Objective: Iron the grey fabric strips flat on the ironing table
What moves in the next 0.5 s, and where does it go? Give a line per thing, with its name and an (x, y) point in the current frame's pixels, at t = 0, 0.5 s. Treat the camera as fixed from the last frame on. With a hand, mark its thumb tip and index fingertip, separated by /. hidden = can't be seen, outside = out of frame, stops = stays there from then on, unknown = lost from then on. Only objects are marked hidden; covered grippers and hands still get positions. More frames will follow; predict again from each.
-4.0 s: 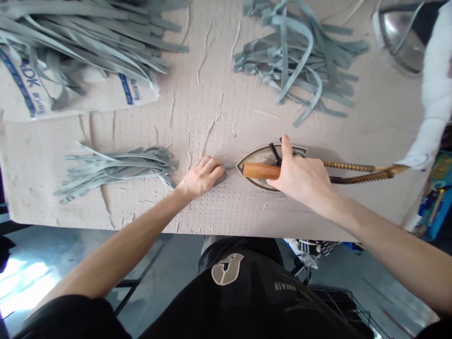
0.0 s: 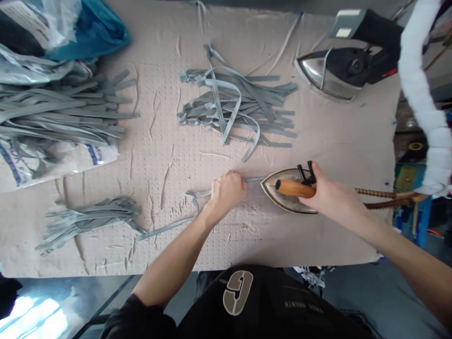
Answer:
steam iron with wooden handle: (293, 189) (276, 182)
right hand: (300, 193)/(315, 163) (274, 188)/(288, 157)

